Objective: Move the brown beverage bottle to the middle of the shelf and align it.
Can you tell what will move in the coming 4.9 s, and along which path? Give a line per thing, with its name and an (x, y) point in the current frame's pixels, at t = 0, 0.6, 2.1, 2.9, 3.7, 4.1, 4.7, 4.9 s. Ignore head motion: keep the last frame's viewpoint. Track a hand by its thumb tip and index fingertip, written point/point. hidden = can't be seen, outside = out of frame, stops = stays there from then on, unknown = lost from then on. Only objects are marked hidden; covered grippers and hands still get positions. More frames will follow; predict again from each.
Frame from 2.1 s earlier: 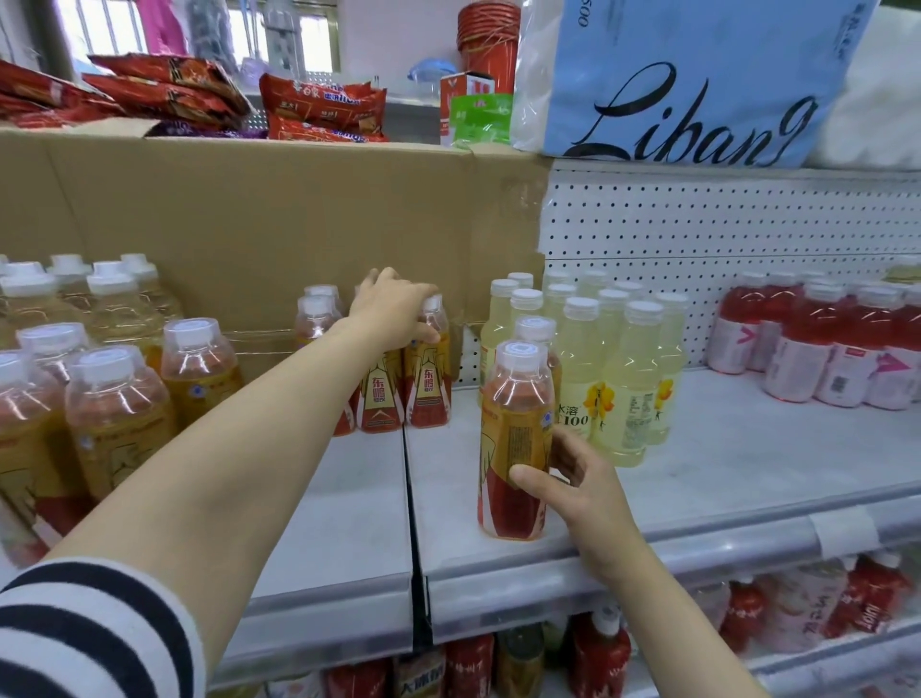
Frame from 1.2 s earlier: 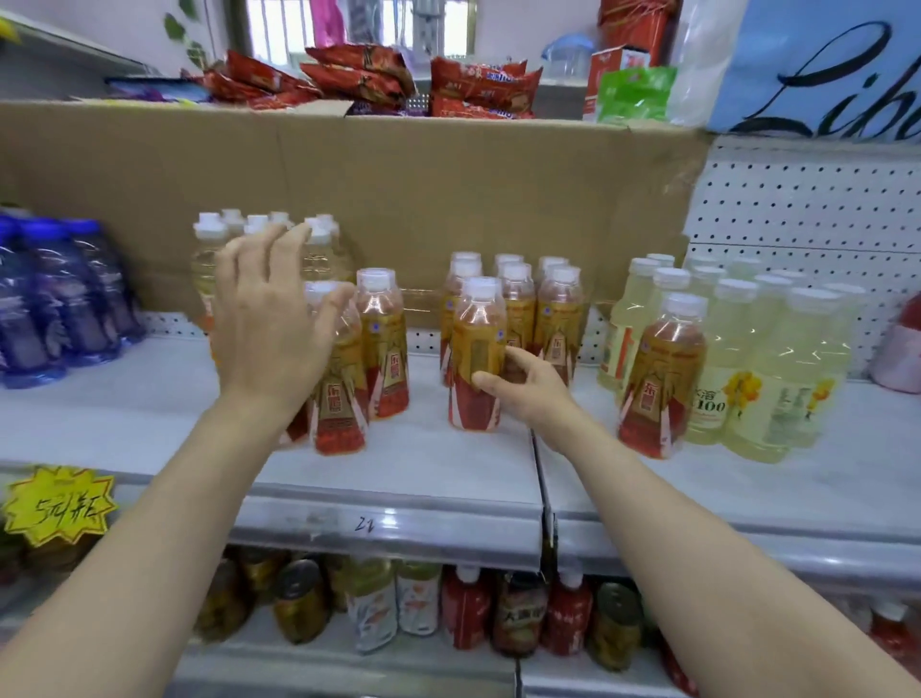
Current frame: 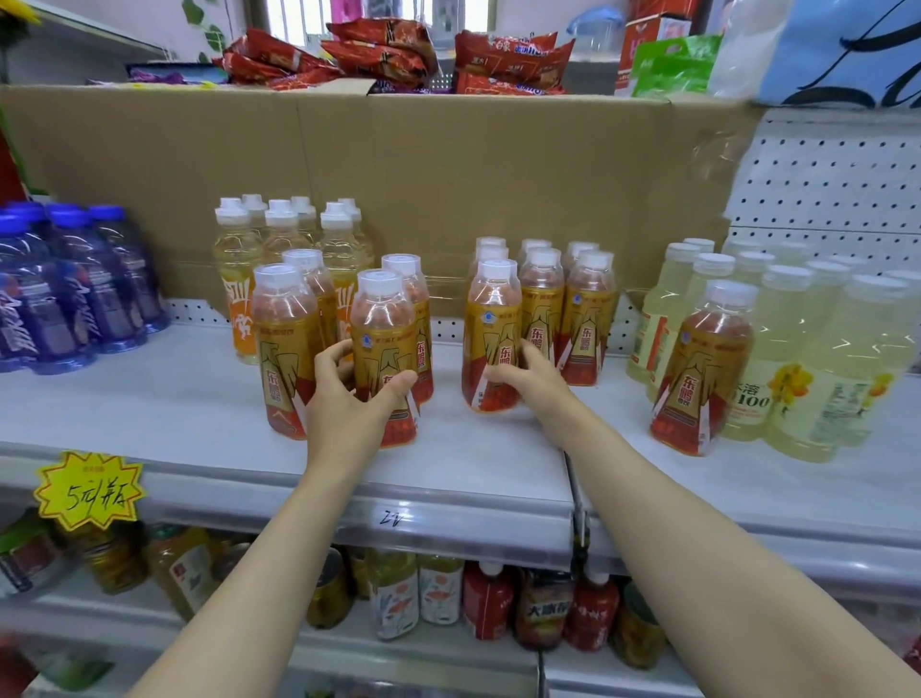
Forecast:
brown drink bottle with gold label: (492, 337) (482, 330) (479, 297) stops
brown drink bottle with gold label: (704, 368) (704, 368) (713, 372) (548, 335) stops
brown drink bottle with gold label: (384, 355) (383, 355) (521, 384) (486, 371) (629, 367) (618, 339) (606, 344) (594, 339)
brown drink bottle with gold label: (412, 319) (412, 319) (412, 319) (412, 319) (403, 330) (436, 353) (501, 370) (498, 370)
left hand: (407, 368)/(351, 338) (405, 369)/(361, 348) (529, 404)/(482, 369) (485, 399)/(452, 359) (439, 342)/(366, 317) (446, 383)/(425, 348) (501, 401)/(470, 361) (497, 400)/(473, 361)
right hand: (480, 375)/(493, 347) (473, 368)/(507, 341) (672, 393)/(733, 359) (530, 361)/(564, 329) (610, 382)/(634, 341) (607, 355)/(621, 322) (586, 352)/(620, 320) (539, 331)/(571, 293)

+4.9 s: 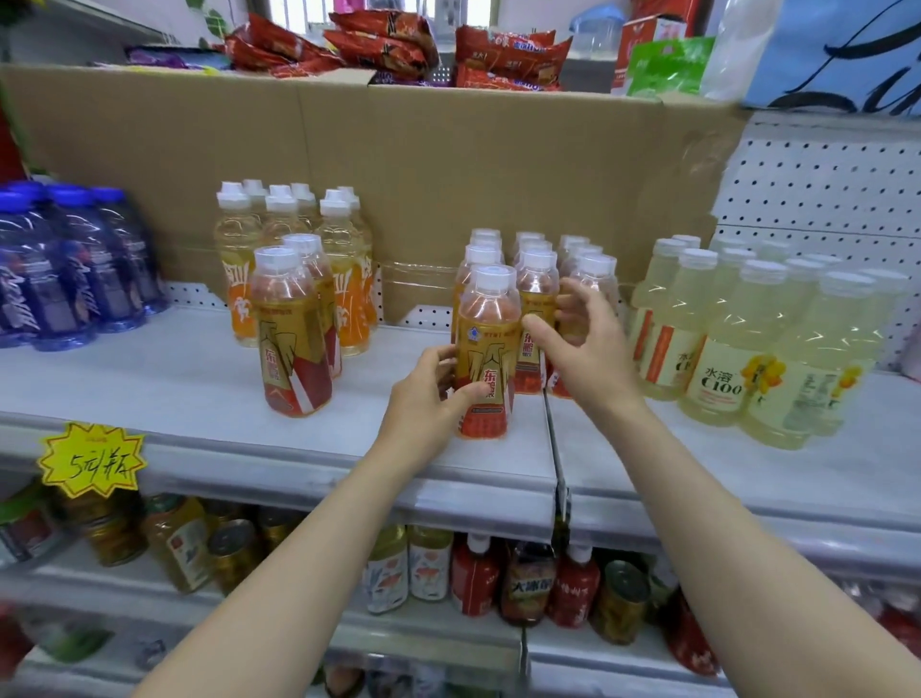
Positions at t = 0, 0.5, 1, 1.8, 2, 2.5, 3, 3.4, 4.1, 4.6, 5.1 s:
brown drink bottle with gold label: (486, 351) (491, 355) (462, 339) (464, 328) (464, 328) (464, 328) (464, 328) (464, 328) (464, 328) (464, 328) (482, 331)
brown drink bottle with gold label: (291, 331) (287, 326) (334, 345) (365, 356) (407, 366) (501, 372) (516, 370) (596, 370) (642, 374) (614, 357) (600, 353)
brown drink bottle with gold label: (319, 295) (319, 295) (319, 295) (319, 295) (319, 295) (308, 307) (313, 318) (448, 372) (540, 360) (532, 344) (530, 343)
left hand: (486, 383)/(463, 346) (313, 341)/(246, 314) (363, 365)/(314, 336) (384, 392)/(344, 346) (422, 412)/(382, 359) (336, 300)/(269, 276) (331, 327)/(301, 306) (451, 394)/(447, 364) (568, 357)/(545, 247) (564, 336)/(544, 251) (514, 362)/(449, 300)
right hand: (527, 318)/(559, 283) (481, 385)/(511, 345) (454, 362)/(485, 332) (459, 345)/(507, 308) (393, 379)/(416, 339) (493, 380)/(503, 340) (513, 374)/(518, 343) (589, 372)/(599, 344) (640, 380)/(644, 342) (606, 360)/(620, 330) (594, 375)/(613, 331)

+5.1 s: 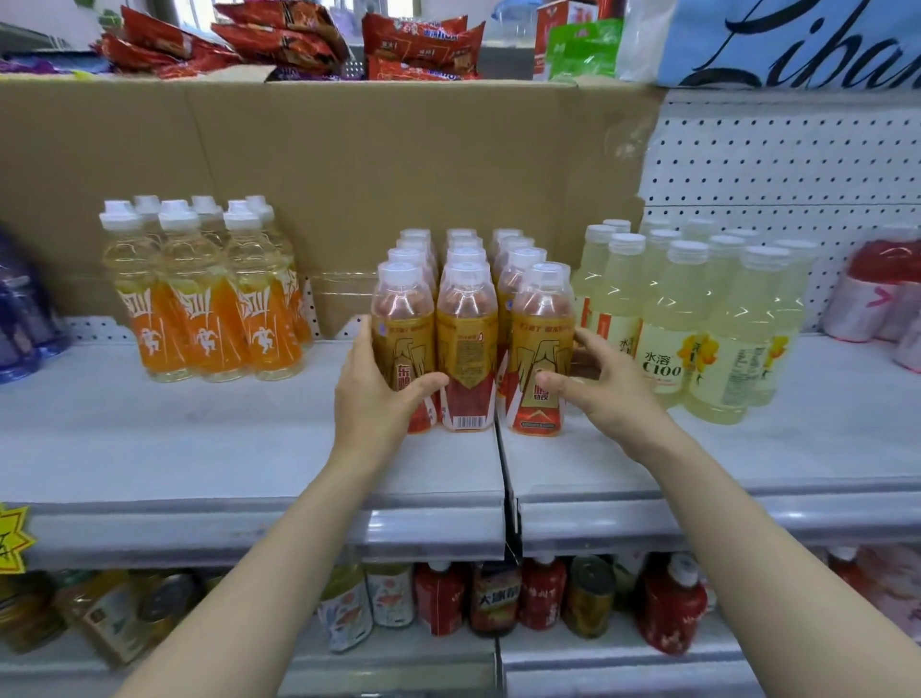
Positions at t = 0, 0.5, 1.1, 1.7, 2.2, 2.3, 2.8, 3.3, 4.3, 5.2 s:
brown drink bottle with gold label: (540, 350) (532, 346) (517, 348) stops
pale yellow C100 bottle: (783, 319) (783, 319) (777, 322) (772, 325) (857, 317) (854, 317) (771, 293) (741, 281) (743, 280) (813, 232)
pale yellow C100 bottle: hidden hidden hidden (780, 297) (780, 297) (780, 297) (780, 297) (780, 297) (780, 297) outside
left hand: (450, 370)/(377, 310) (442, 366)/(384, 320) (712, 316)/(630, 250) (784, 348)/(711, 292) (774, 348)/(721, 296) (770, 348)/(722, 298) (797, 351)/(722, 302) (786, 350)/(720, 302) (792, 350)/(727, 301) (798, 359)/(729, 296)
right hand: (535, 374)/(551, 325) (530, 376)/(545, 344) (786, 279)/(820, 247) (765, 329)/(767, 297) (844, 323)/(853, 291) (839, 322)/(849, 290) (760, 300)/(757, 272) (728, 287)/(727, 269) (737, 278)/(734, 260) (816, 293)/(793, 276)

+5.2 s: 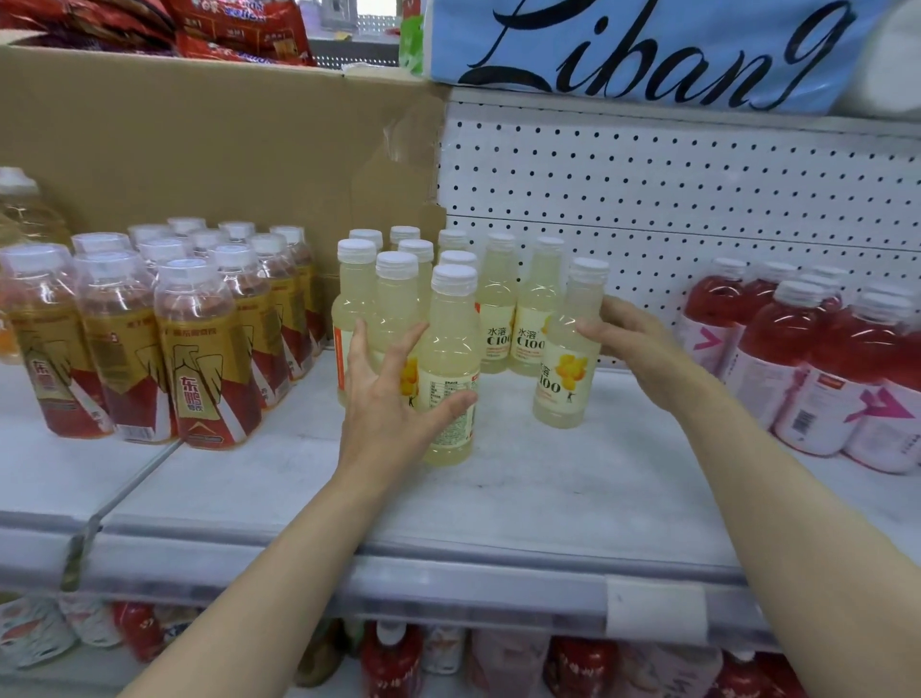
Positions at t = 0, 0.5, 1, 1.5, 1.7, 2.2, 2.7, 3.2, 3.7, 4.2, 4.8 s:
pale yellow C100 bottle: (571, 343) (557, 325) (579, 304) stops
pale yellow C100 bottle: (458, 260) (458, 260) (458, 260) (451, 340) (483, 330) (495, 323) (505, 314) stops
pale yellow C100 bottle: (449, 366) (449, 366) (449, 366) (386, 356) (387, 356) (388, 355) (389, 355) (408, 359) (638, 379) (732, 374) (732, 374)
pale yellow C100 bottle: (397, 317) (397, 317) (397, 317) (321, 324) (321, 323) (322, 324) (322, 318) (337, 350) (557, 369) (665, 285) (665, 285)
pale yellow C100 bottle: (354, 305) (354, 305) (354, 305) (354, 305) (354, 305) (354, 305) (354, 305) (354, 305) (354, 305) (354, 305) (358, 324)
pale yellow C100 bottle: (419, 263) (419, 263) (419, 263) (419, 263) (419, 263) (419, 263) (419, 263) (419, 263) (419, 263) (419, 263) (410, 321)
left hand: (478, 399)/(432, 318) (477, 400)/(428, 320) (471, 397)/(428, 323) (420, 374)/(360, 320) (420, 374)/(360, 319) (419, 373)/(358, 319) (339, 333)/(299, 300) (361, 333)/(309, 318) (575, 358)/(534, 329) (608, 348)/(558, 312) (375, 313)/(341, 295)
right hand: (569, 326)/(568, 304) (560, 321)/(567, 299) (571, 267)/(593, 254) (444, 305)/(462, 284) (479, 290)/(499, 276) (491, 293)/(509, 239) (452, 270)/(474, 248) (397, 388)/(419, 313) (613, 401)/(637, 344) (687, 366)/(750, 316) (402, 332)/(446, 287)

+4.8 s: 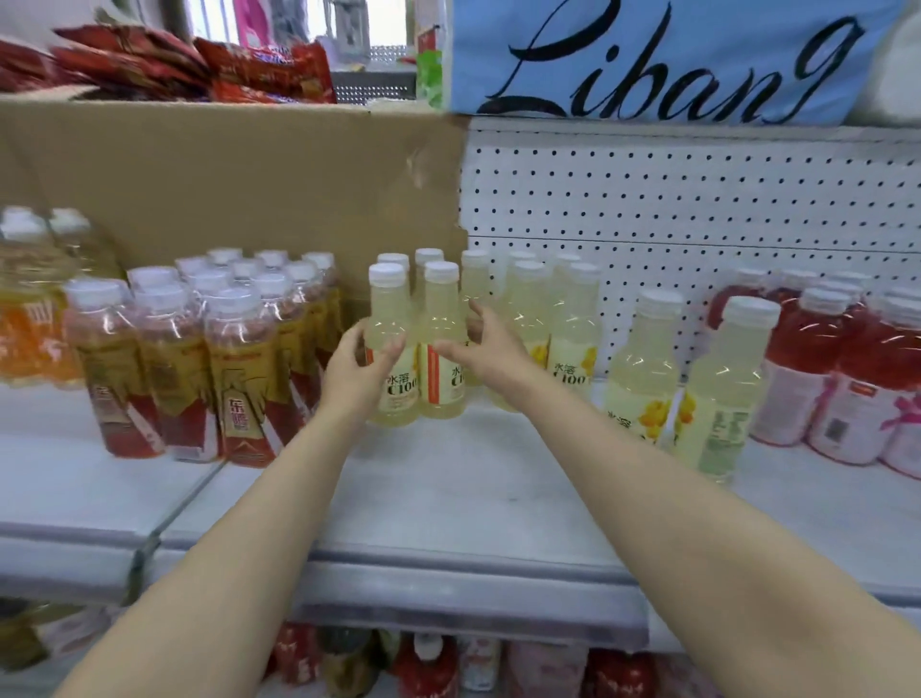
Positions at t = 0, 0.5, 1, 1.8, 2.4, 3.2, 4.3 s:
pale yellow C100 bottle: (391, 344) (419, 370) (597, 390) (611, 373) stops
pale yellow C100 bottle: (442, 340) (514, 381) (665, 418) (679, 395) stops
pale yellow C100 bottle: (393, 260) (393, 260) (393, 260) (399, 323) (461, 337) (484, 268) (484, 268)
pale yellow C100 bottle: (429, 256) (429, 256) (429, 256) (429, 256) (429, 256) (430, 310) (460, 355)
left hand: (405, 333)/(371, 316) (431, 361)/(401, 338) (602, 397)/(580, 362) (419, 307)/(360, 299) (472, 351)/(454, 331) (478, 332)/(449, 326) (448, 366)/(450, 334)
right hand: (431, 350)/(470, 305) (489, 394)/(528, 361) (618, 434)/(682, 395) (638, 407)/(696, 379) stops

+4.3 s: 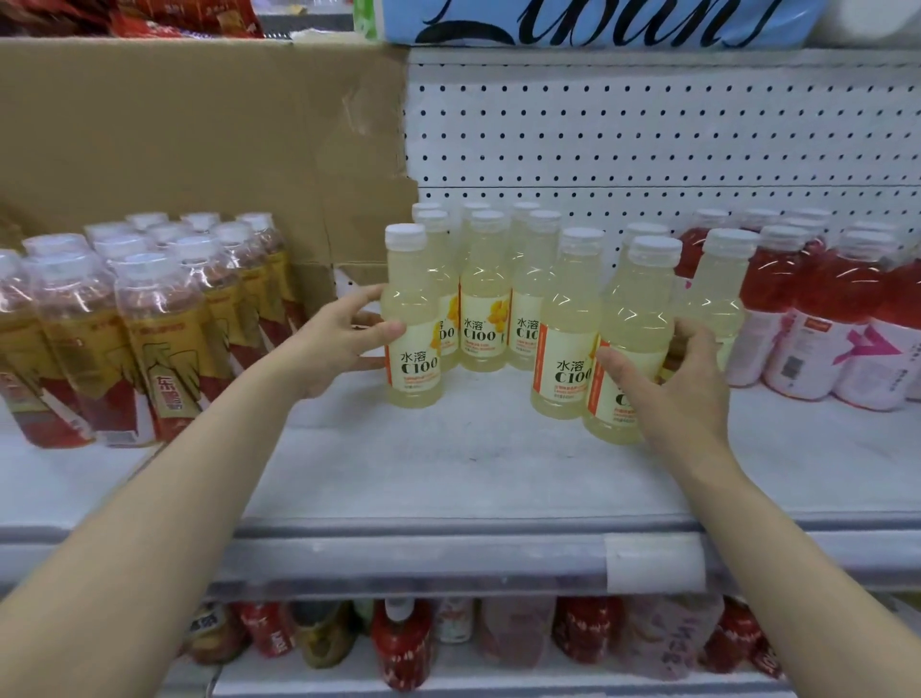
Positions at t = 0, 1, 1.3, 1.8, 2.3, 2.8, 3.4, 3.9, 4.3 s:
pale yellow C100 bottle: (643, 235) (643, 235) (643, 235) (643, 235) (643, 235) (643, 235) (624, 315) (553, 313) (550, 311)
pale yellow C100 bottle: (570, 324) (570, 324) (570, 324) (511, 341) (440, 345) stops
pale yellow C100 bottle: (633, 341) (636, 342) (637, 343) (618, 348) (495, 310) stops
pale yellow C100 bottle: (413, 315) (437, 313) (433, 231) stops
left hand: (401, 327)/(403, 294) (448, 332)/(417, 285) (564, 309)/(516, 253) (522, 346)/(490, 297) (461, 348)/(427, 303) (452, 348)/(426, 300) (443, 352)/(418, 301) stops
right hand: (600, 353)/(656, 322) (605, 356)/(654, 318) (608, 355)/(651, 321) (598, 394)/(631, 348) (480, 349)/(516, 313) (480, 345)/(508, 318) (626, 302)/(666, 261) (544, 306)/(576, 255) (572, 285)/(613, 233)

